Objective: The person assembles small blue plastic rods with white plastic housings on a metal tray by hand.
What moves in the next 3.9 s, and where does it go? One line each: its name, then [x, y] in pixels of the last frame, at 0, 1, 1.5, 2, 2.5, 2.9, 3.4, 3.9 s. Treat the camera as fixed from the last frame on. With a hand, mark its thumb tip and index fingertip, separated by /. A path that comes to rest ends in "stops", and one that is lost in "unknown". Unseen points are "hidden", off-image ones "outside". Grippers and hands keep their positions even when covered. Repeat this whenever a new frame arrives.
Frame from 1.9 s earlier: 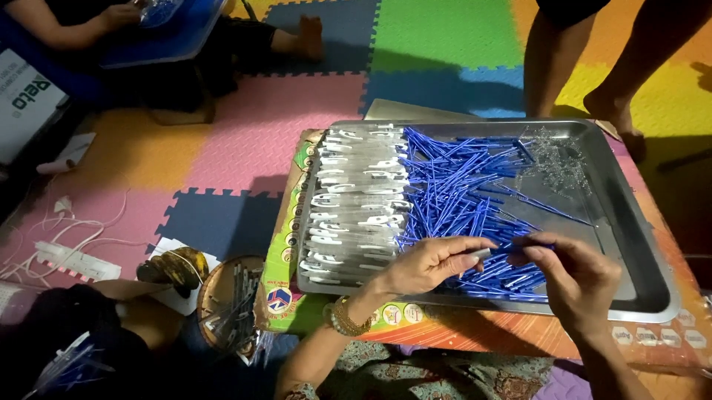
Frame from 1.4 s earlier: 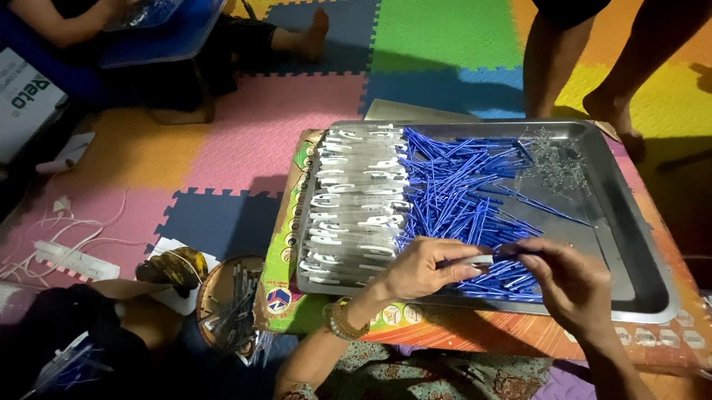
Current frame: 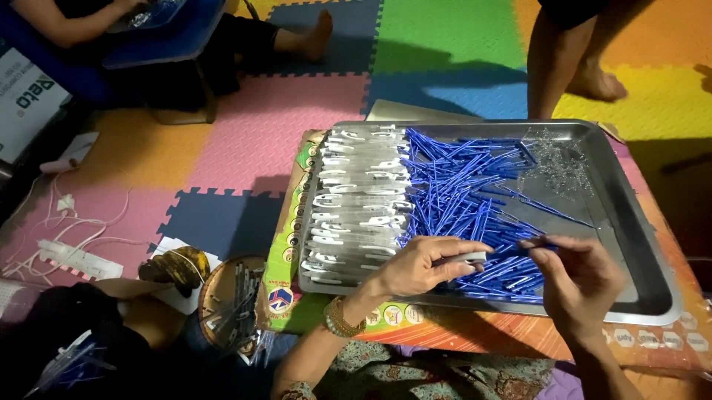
clear pen barrel with white clip: [465, 258] [470, 262] [467, 254] [476, 254] [476, 244] [475, 249] [473, 237] [467, 237]
short blue plastic plunger: [532, 243] [506, 252] [491, 256] hidden hidden hidden hidden hidden
left hand: [471, 270]/[489, 250] [472, 274]/[490, 254] [477, 265]/[483, 244] [479, 266]/[488, 249] [473, 250]/[489, 241] [473, 244]/[487, 253] [470, 233]/[484, 239] [463, 234]/[475, 242]
right hand: [534, 252]/[544, 243] [509, 262]/[520, 249] [494, 262]/[495, 247] [504, 248]/[498, 245] [496, 239]/[492, 236] [501, 233]/[492, 232] [523, 231]/[510, 206] [495, 233]/[488, 227]

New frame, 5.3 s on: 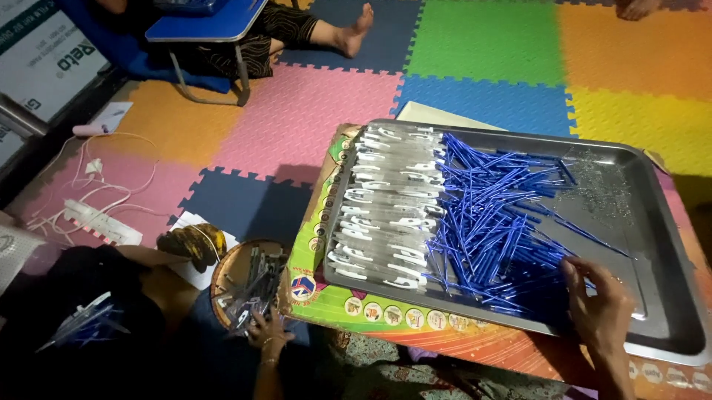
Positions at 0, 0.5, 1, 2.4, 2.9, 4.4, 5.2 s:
thin blue pen refill: hidden hidden hidden hidden hidden [481, 197] [505, 186]
left hand: [299, 339]/[272, 299] [294, 314]/[270, 299] [287, 312]/[282, 317] [486, 210]/[492, 200] [454, 201]/[463, 186] [496, 208]/[499, 199] [521, 191]/[524, 183]
right hand: [565, 269]/[567, 261] [564, 268]/[566, 260] [564, 263]/[564, 257] [540, 211]/[543, 215] [546, 216]/[546, 217] [630, 216]/[628, 223] [534, 238]/[533, 229]

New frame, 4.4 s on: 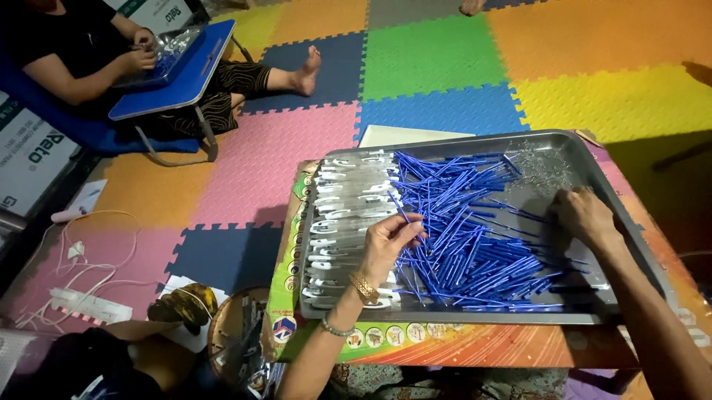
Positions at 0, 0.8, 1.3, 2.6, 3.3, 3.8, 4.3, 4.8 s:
thin blue pen refill: [406, 220] [415, 210] [432, 222] [294, 208] [335, 196] [380, 190] hidden hidden
clear pen barrel with white clip: hidden hidden hidden [390, 232] [408, 232] [411, 227] [416, 238] [422, 236]
left hand: [421, 228]/[423, 218] [426, 212]/[432, 203] [445, 231]/[450, 227] [314, 213]/[316, 202] [355, 205]/[356, 194] [408, 229]/[407, 201] [422, 228]/[428, 216] [435, 245]/[440, 227]
right hand: [559, 202]/[561, 208] [459, 249]/[457, 240] [440, 246]/[446, 237] [410, 239]/[405, 238] [441, 259]/[439, 253] [426, 263]/[417, 254] [479, 216]/[475, 209] [474, 223]/[474, 209]

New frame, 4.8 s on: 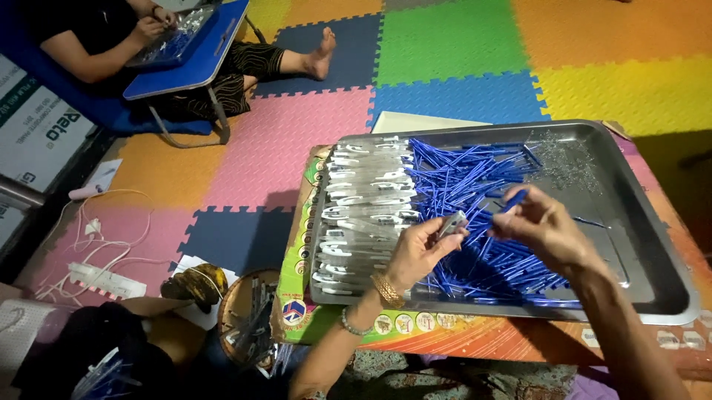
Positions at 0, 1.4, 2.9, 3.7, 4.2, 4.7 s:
clear pen barrel with white clip: [446, 231] [454, 248] [455, 244] [459, 245] [439, 240] hidden
short blue plastic plunger: [513, 202] [505, 229] [476, 233] [483, 232] hidden hidden
left hand: [460, 241]/[465, 222] [466, 258]/[469, 238] [463, 255]/[468, 242] [466, 256]/[471, 244] [431, 252]/[443, 237] [228, 311]/[229, 315]
right hand: [502, 221]/[503, 206] [505, 241]/[498, 227] [480, 238]/[480, 241] [493, 230]/[484, 228] [509, 240]/[508, 212] [561, 243]/[560, 226]

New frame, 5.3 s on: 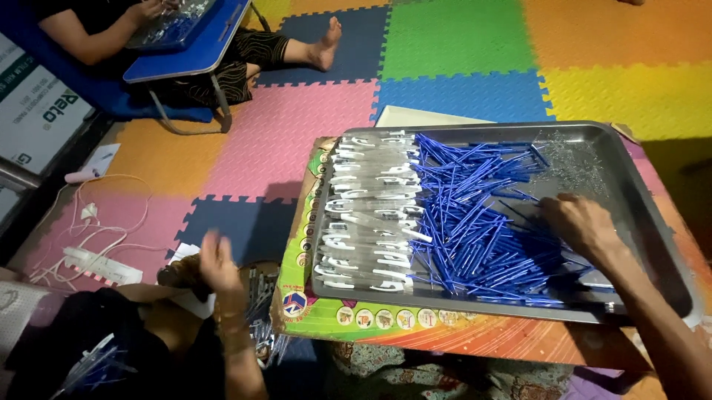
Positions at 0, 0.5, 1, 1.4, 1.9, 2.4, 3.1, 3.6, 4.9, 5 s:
thin blue pen refill: hidden hidden hidden hidden [492, 213] [498, 211] [575, 215] [549, 232] [518, 223] [500, 219]
left hand: [230, 245]/[215, 235] [440, 213]/[446, 201] [448, 205]/[448, 184] [470, 210]/[473, 196] [488, 218]/[492, 202] [497, 221]/[495, 210] [487, 222]/[492, 213] [489, 236]/[489, 217] [446, 234]/[456, 226] [450, 232]/[460, 224]
right hand: [542, 214]/[551, 213] [465, 218]/[467, 212] [484, 212]/[490, 209] [556, 201]/[563, 209] [495, 228]/[499, 219] [482, 236]/[496, 214] [530, 218]/[539, 217] [511, 231]/[515, 231] [480, 226]/[484, 222] [480, 224]/[482, 219]

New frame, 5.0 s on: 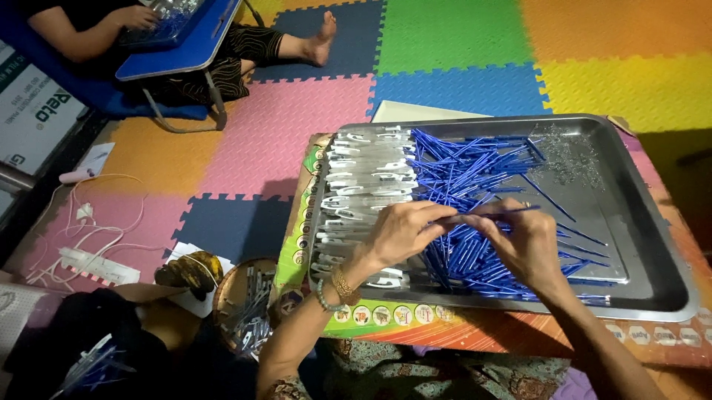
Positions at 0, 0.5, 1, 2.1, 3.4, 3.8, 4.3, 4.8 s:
clear pen barrel with white clip: [444, 220] [445, 227] [448, 232] [444, 233] [472, 235] [477, 240] [476, 235] [395, 211]
short blue plastic plunger: hidden hidden [498, 216] hidden [540, 216] [521, 227] [507, 225] hidden
left hand: [444, 227]/[453, 219] [453, 219]/[457, 202] [461, 222]/[464, 208] [455, 221]/[460, 206] [482, 248]/[492, 226] [484, 256]/[492, 227] [483, 245]/[493, 226] [400, 218]/[411, 199]
right hand: [473, 219]/[475, 214] [502, 244]/[489, 236] [505, 236]/[497, 224] [493, 245]/[495, 242] [541, 219]/[533, 218] [518, 231]/[524, 225] [511, 228]/[520, 214] [534, 226]/[528, 206]

